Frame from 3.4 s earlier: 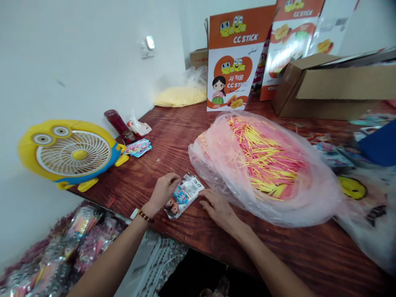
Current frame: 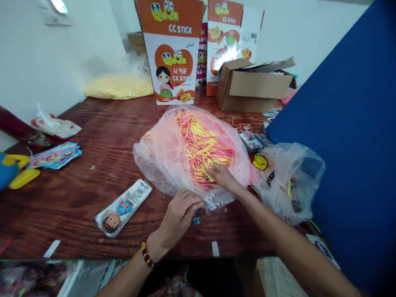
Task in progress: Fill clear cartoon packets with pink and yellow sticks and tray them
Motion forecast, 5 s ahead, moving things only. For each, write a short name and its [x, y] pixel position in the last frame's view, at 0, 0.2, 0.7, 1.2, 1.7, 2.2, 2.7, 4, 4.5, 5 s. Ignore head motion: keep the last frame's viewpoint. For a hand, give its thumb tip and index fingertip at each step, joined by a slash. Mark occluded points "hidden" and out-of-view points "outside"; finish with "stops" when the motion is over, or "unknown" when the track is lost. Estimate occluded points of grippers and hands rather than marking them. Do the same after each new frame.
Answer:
clear cartoon packet: [199, 211] [193, 215] [182, 210] [181, 207] [186, 204] [186, 204] [188, 200] [180, 199] [156, 215] [175, 214]
bunch of pink and yellow sticks: [209, 167] [211, 165] [212, 167] [212, 166] [217, 163] [216, 167] [209, 172] [184, 186] [160, 204] [169, 195]
left hand: [201, 204]/[204, 208] [194, 207]/[197, 212] [183, 197]/[185, 201] [182, 193]/[184, 198] [190, 190]/[192, 195] [190, 190]/[192, 197] [192, 185]/[194, 188] [188, 193]/[189, 192] [165, 209]/[165, 204] [162, 199]/[158, 185]
right hand: [207, 170]/[210, 172] [208, 167]/[211, 172] [205, 170]/[203, 169] [204, 167]/[206, 170] [215, 156]/[213, 156] [214, 159]/[212, 159] [202, 171]/[197, 168] [186, 188]/[189, 189] [215, 171]/[214, 172] [225, 175]/[222, 178]

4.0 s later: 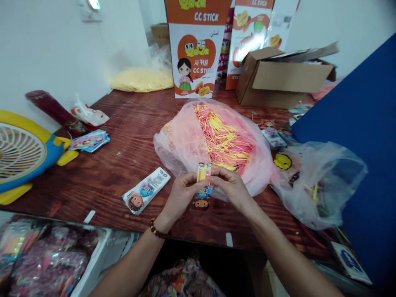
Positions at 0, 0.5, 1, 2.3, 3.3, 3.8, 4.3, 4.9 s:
clear cartoon packet: [202, 186] [177, 199] [183, 198] stops
bunch of pink and yellow sticks: [204, 177] [179, 191] [185, 186] stops
left hand: [209, 182]/[208, 182] [184, 196]/[183, 192] [180, 187]/[176, 174] [222, 178]/[223, 179] [221, 168]/[220, 171] [309, 190]/[311, 195] [289, 206]/[295, 201] [220, 165]/[219, 169]
right hand: [207, 178]/[208, 179] [234, 165]/[233, 166] [243, 171]/[240, 174] [235, 173]/[232, 174] [238, 169]/[234, 170] unknown

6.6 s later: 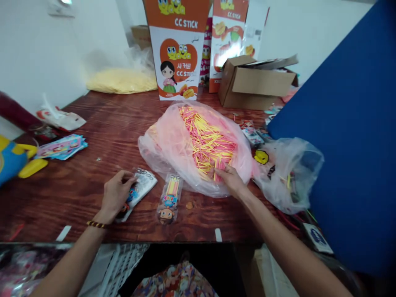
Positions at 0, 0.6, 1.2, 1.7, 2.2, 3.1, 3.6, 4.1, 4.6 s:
clear cartoon packet: [135, 193] [129, 194] [178, 204] [178, 204] [185, 203] [188, 194] [189, 185] [181, 181] [182, 184]
bunch of mostly pink sticks: [219, 168] [221, 168] [197, 170] [194, 174] [212, 165] [192, 185] [191, 180] [182, 177] [183, 177]
left hand: [136, 177]/[134, 177] [132, 169]/[129, 171] [185, 184]/[182, 191] [187, 188]/[182, 196] [188, 188]/[187, 196] [193, 181]/[195, 182] [189, 176]/[192, 179] [181, 171]/[184, 172] [186, 181]/[186, 176]
right hand: [214, 167]/[212, 165] [216, 169]/[214, 167] [194, 176]/[193, 179] [192, 179]/[195, 184] [210, 160]/[209, 157] [194, 170]/[185, 167] [209, 150]/[199, 148] [191, 175]/[190, 179] [191, 170]/[192, 176]

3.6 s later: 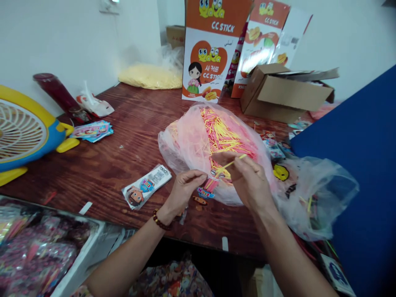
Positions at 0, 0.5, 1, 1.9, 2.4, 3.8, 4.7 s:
clear cartoon packet: [207, 188] [200, 182] [199, 185] [170, 197] [184, 196] stops
bunch of mostly pink sticks: [210, 184] [202, 179] [202, 179] [173, 187] [187, 186] stops
left hand: [208, 179]/[210, 182] [201, 173]/[203, 174] [204, 184]/[204, 179] [179, 193]/[176, 190] [180, 189]/[177, 174] [155, 171]/[155, 172] [161, 171]/[157, 169]
right hand: [238, 158]/[227, 154] [211, 179]/[209, 182] [211, 174]/[211, 180] [207, 179]/[207, 181] [232, 171]/[231, 173] [225, 174]/[224, 173] [223, 171]/[225, 170]

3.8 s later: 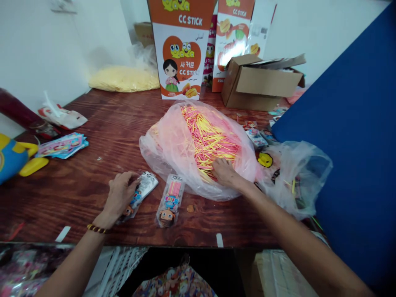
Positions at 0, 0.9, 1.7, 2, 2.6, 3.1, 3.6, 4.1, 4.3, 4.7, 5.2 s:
clear cartoon packet: [137, 194] [135, 196] [134, 195] [134, 194] [135, 194] [180, 205] [181, 208] [187, 203] [187, 204] [187, 200] [189, 191]
bunch of mostly yellow sticks: hidden [214, 165] hidden hidden [216, 169] [217, 164] [199, 175] [215, 164] [210, 169] [200, 175] [193, 183]
left hand: [138, 179]/[139, 180] [143, 179]/[140, 177] [139, 179]/[137, 178] [142, 180]/[140, 179] [143, 180]/[139, 177] [187, 184]/[183, 189] [191, 188]/[185, 198] [190, 188]/[189, 198] [192, 188]/[190, 198] [192, 184]/[191, 193] [190, 181]/[191, 182]
right hand: [212, 170]/[212, 169] [209, 167]/[211, 167] [210, 171]/[213, 173] [209, 177]/[208, 176] [209, 173]/[211, 171] [211, 167]/[210, 165] [196, 180]/[201, 184] [214, 158]/[211, 156] [206, 164]/[204, 162] [198, 173]/[196, 161] [203, 179]/[198, 174]

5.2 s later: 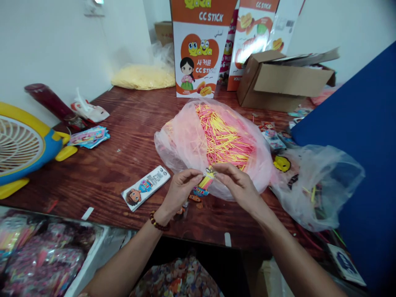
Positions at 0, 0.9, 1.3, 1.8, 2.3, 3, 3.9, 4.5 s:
clear cartoon packet: [201, 186] [195, 187] [195, 187] [195, 199] [196, 201] [187, 201] [183, 197] [181, 194]
bunch of mostly yellow sticks: [206, 179] [197, 179] [197, 178] [198, 188] [200, 193] [190, 190] [187, 187] [185, 185]
left hand: [203, 177]/[204, 178] [203, 187]/[202, 184] [204, 189]/[199, 190] [203, 194]/[201, 198] [204, 192]/[201, 200] [197, 198]/[195, 195] [203, 186]/[203, 172] [231, 194]/[232, 184]
right hand: [217, 176]/[211, 170] [206, 172]/[206, 175] [203, 179]/[208, 181] [201, 177]/[200, 180] [203, 180]/[199, 182] [199, 183]/[199, 186] [244, 176]/[238, 175] [247, 180]/[249, 184]

